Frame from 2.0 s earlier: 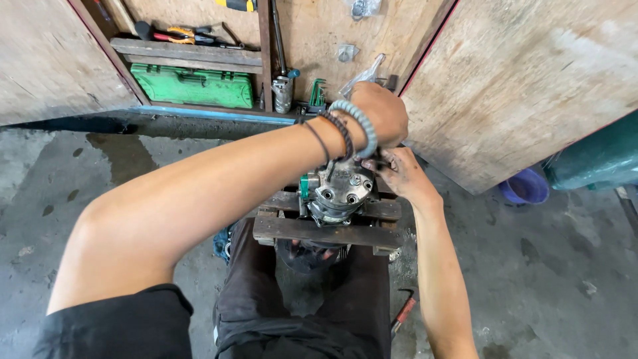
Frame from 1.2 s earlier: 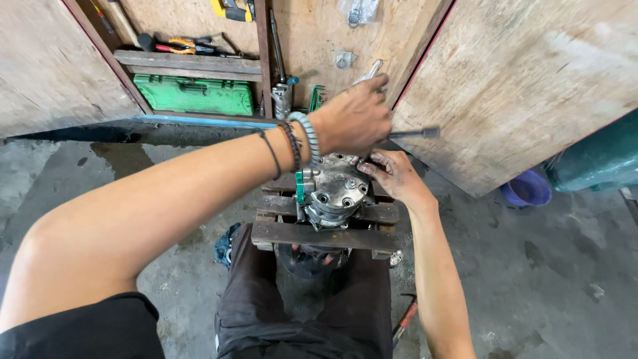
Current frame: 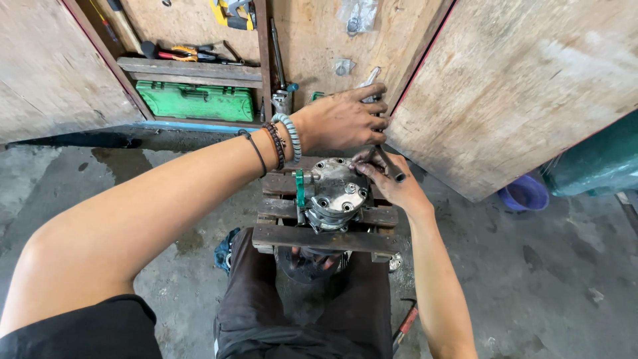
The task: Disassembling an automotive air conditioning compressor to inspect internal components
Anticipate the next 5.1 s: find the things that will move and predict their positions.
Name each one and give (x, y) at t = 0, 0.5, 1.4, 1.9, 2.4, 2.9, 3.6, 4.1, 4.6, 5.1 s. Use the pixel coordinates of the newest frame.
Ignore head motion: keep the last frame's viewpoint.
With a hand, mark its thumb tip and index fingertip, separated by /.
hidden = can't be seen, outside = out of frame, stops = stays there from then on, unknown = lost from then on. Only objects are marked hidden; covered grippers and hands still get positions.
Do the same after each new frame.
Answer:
left hand: (371, 136)/(377, 136) (382, 128)/(373, 132) (368, 128)/(384, 136) (388, 125)/(384, 130) (386, 134)/(371, 137) (371, 141)/(375, 136) (390, 124)/(372, 117) (372, 133)/(365, 132) (390, 136)/(375, 138) (369, 133)/(381, 131)
right hand: (358, 165)/(353, 159) (364, 159)/(364, 166) (356, 167)/(354, 166) (362, 166)/(357, 159) (360, 169)/(359, 167) (361, 172)/(359, 165) (356, 173)/(354, 167) (357, 171)/(355, 160) (361, 162)/(357, 170) (357, 170)/(355, 163)

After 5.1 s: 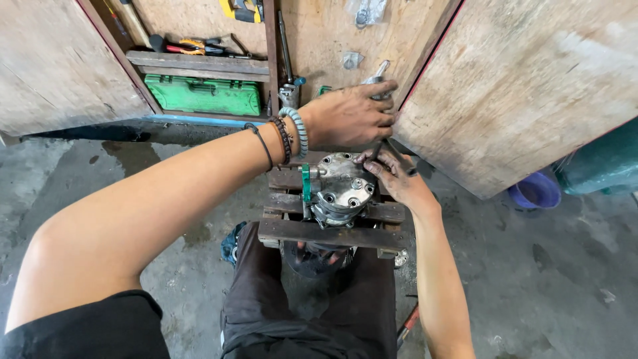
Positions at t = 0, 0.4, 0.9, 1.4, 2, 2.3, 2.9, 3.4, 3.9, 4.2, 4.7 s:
left hand: (376, 128)/(388, 126) (391, 124)/(380, 128) (374, 114)/(396, 106) (380, 141)/(374, 130) (386, 129)/(381, 108) (366, 128)/(385, 127) (395, 124)/(379, 125) (369, 127)/(430, 113) (382, 122)/(404, 112) (406, 129)/(399, 115) (371, 127)/(399, 130)
right hand: (364, 165)/(362, 158) (367, 165)/(362, 156) (367, 167)/(364, 160) (368, 171)/(363, 161) (371, 170)/(378, 161) (365, 157)/(361, 160) (374, 169)/(374, 162) (366, 168)/(363, 163) (365, 167)/(361, 161) (371, 165)/(372, 163) (366, 167)/(363, 160)

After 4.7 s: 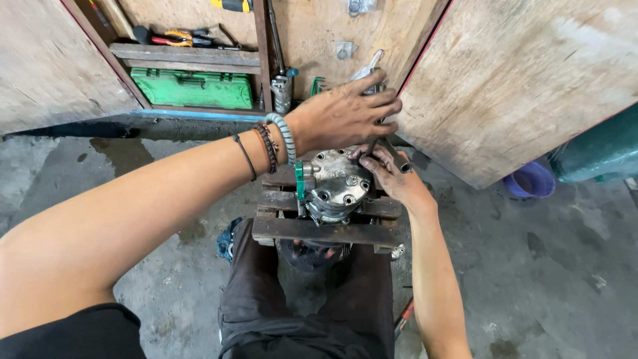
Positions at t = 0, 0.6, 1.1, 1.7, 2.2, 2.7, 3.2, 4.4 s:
Y-shaped socket wrench: (379, 136) (376, 132) (379, 130) (373, 131) (374, 132) (375, 134) (372, 130) (363, 130)
left hand: (364, 120)/(392, 124) (392, 115)/(381, 112) (369, 121)/(398, 121) (388, 110)/(371, 115) (368, 139)/(411, 105) (368, 124)/(354, 125) (382, 123)/(368, 129) (372, 118)/(359, 120)

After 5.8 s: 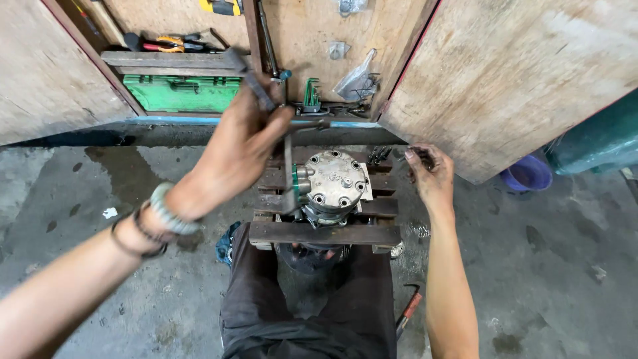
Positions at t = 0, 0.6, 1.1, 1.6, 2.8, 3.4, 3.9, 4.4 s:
Y-shaped socket wrench: (281, 120) (226, 249) (228, 265) (238, 247) (249, 217) (244, 224) (250, 230) (254, 231)
long dark bolt: (416, 154) (403, 166) (411, 160) (399, 166) (408, 171) hidden hidden hidden
left hand: (288, 113)/(287, 104) (220, 246)/(205, 243) (220, 263)/(211, 260) (231, 247)/(225, 243) (241, 217)/(237, 216) (234, 224)/(231, 223) (244, 231)/(240, 222) (247, 231)/(245, 224)
right hand: (408, 155)/(411, 148) (405, 166)/(402, 159) (414, 163)/(408, 161) (392, 165)/(397, 159) (397, 171)/(406, 158) (329, 218)/(358, 159) (336, 224)/(316, 156) (341, 221)/(316, 156)

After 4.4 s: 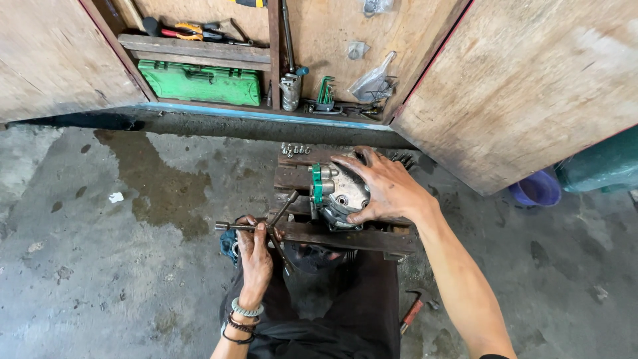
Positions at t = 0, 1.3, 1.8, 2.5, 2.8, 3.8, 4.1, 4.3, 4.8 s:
Y-shaped socket wrench: (268, 227) (268, 230) (269, 231) (273, 232) (274, 230) (278, 209) (275, 210) (273, 209) (278, 215)
left hand: (262, 227)/(260, 220) (265, 226)/(262, 219) (268, 228)/(267, 224) (270, 227)/(271, 222) (271, 226)/(271, 218) (275, 204)/(271, 204) (268, 203)/(262, 210) (270, 203)/(266, 203) (278, 212)/(265, 210)
right hand: (357, 223)/(337, 156) (358, 221)/(340, 158) (360, 222)/(342, 159) (360, 216)/(341, 149) (353, 222)/(341, 146) (381, 207)/(380, 170) (386, 212)/(388, 173) (390, 213)/(392, 178) (384, 221)/(391, 186)

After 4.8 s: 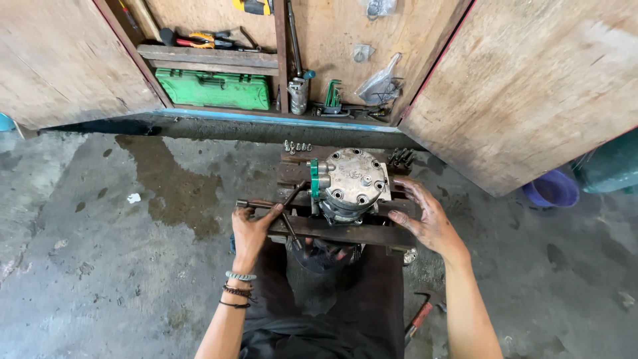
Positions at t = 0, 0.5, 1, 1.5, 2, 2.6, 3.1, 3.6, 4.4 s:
Y-shaped socket wrench: (280, 207) (279, 210) (286, 215) (291, 217) stops
left hand: (284, 208)/(272, 207) (274, 207)/(254, 205) (258, 219)/(258, 216) (247, 220)/(238, 200) (301, 189)/(297, 163) (298, 179)/(306, 157) (303, 180)/(310, 162) (316, 186)/(311, 159) (317, 214)/(313, 161)
right hand: (387, 216)/(394, 181) (376, 215)/(385, 181) (371, 210)/(381, 179) (362, 205)/(381, 168) (360, 190)/(373, 162) (395, 187)/(387, 179) (380, 177)/(371, 166) (357, 209)/(370, 168) (352, 224)/(358, 155)

